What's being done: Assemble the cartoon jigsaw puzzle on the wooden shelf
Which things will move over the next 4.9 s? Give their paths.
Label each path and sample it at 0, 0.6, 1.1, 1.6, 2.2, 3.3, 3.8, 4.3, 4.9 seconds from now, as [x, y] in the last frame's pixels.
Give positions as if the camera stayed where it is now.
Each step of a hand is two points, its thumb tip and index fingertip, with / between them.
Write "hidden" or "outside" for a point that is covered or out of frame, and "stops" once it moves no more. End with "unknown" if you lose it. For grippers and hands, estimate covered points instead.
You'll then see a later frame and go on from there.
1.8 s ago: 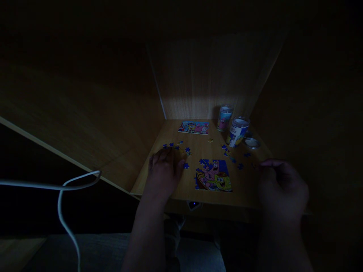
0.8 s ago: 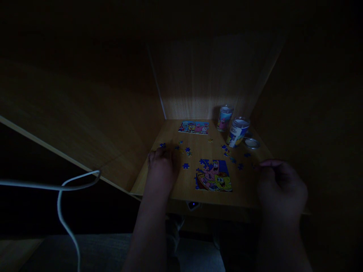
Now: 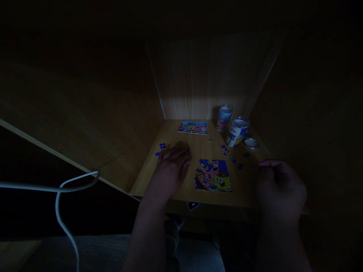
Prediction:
blue jigsaw piece: [188, 151] [182, 157] [177, 163] [178, 167] [195, 161] hidden [185, 157] [176, 159] [176, 159]
left hand: [188, 162]/[192, 157] [184, 160]/[187, 159] [174, 165]/[179, 162] [176, 169]/[177, 167] [192, 161]/[195, 162] [204, 162]/[214, 161] [179, 159]/[186, 156] [160, 162]/[166, 150] [163, 163]/[169, 152]
right hand: [265, 170]/[259, 165] [266, 170]/[259, 165] [266, 170]/[259, 165] [265, 170]/[259, 165] [263, 169]/[257, 165] [260, 168]/[253, 164] stops

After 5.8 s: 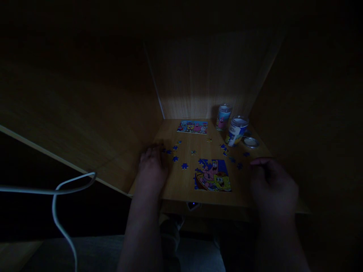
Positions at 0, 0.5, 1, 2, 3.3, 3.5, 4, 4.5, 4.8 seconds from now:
left hand: [161, 156]/[162, 147] [164, 154]/[163, 151] [163, 155]/[162, 154] [166, 153]/[165, 153] [166, 154]/[166, 152] [178, 152]/[178, 148] [227, 161]/[229, 150] [229, 161]/[226, 150] [235, 163]/[229, 150]

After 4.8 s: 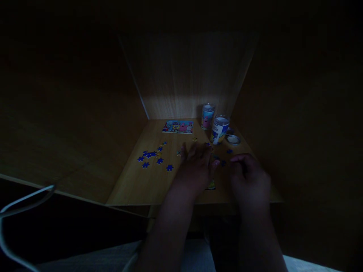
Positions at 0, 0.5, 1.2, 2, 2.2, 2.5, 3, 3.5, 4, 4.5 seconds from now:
blue jigsaw piece: [208, 144] hidden hidden hidden [198, 150] hidden hidden hidden hidden [199, 152]
left hand: [218, 162]/[213, 149] [198, 157]/[198, 155] [189, 154]/[190, 155] [196, 156]/[197, 158] [197, 156]/[200, 158] [198, 154]/[202, 158] [192, 151]/[196, 154] [188, 152]/[190, 152] [200, 160]/[205, 159] [196, 154]/[202, 152]
right hand: [236, 163]/[231, 162] [246, 165]/[239, 161] [254, 166]/[248, 162] [251, 166]/[245, 162] [250, 166]/[244, 162] [243, 164]/[238, 161] [222, 163]/[227, 163] [221, 162]/[226, 163] [216, 163]/[216, 161] [214, 165]/[214, 164]

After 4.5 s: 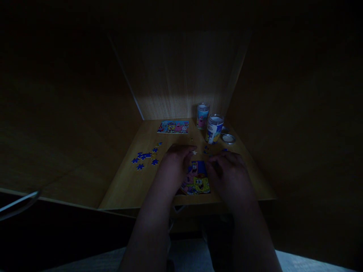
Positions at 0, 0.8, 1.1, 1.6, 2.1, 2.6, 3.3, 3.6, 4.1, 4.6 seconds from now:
blue jigsaw piece: [194, 152] [202, 165] [198, 162] [190, 162] [191, 162] [193, 161] [180, 153] [181, 156] stops
left hand: [191, 154]/[198, 152] [200, 165]/[208, 163] [195, 162]/[201, 158] [186, 163]/[194, 163] [187, 163]/[195, 163] [189, 163]/[197, 162] [176, 153]/[181, 152] [174, 156]/[181, 151] [119, 175]/[128, 170] [133, 175]/[145, 166]
right hand: [209, 165]/[209, 164] [206, 166]/[205, 167] [207, 166]/[205, 168] [206, 168]/[204, 170] [205, 168]/[204, 171] [206, 168]/[205, 171] [211, 162]/[210, 163] stops

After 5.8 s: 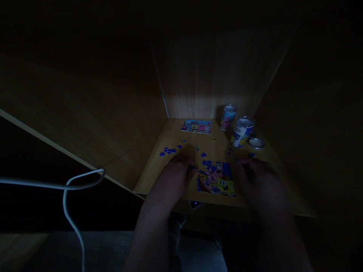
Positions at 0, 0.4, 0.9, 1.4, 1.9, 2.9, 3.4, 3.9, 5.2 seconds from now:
left hand: [193, 169]/[195, 169] [157, 165]/[165, 155] [168, 160]/[173, 152] [175, 157]/[172, 155] [166, 158]/[172, 153] [159, 164]/[168, 150] [154, 167]/[165, 147] [184, 157]/[184, 149] [156, 176]/[166, 159]

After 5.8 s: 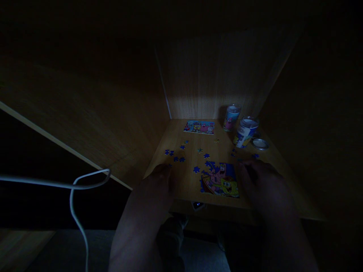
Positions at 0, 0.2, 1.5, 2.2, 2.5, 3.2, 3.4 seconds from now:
blue jigsaw piece: [182, 159] [182, 159] hidden [181, 171] [185, 171] [196, 171] [190, 172]
dark blue jigsaw piece: [170, 167] [167, 167] [155, 167] stops

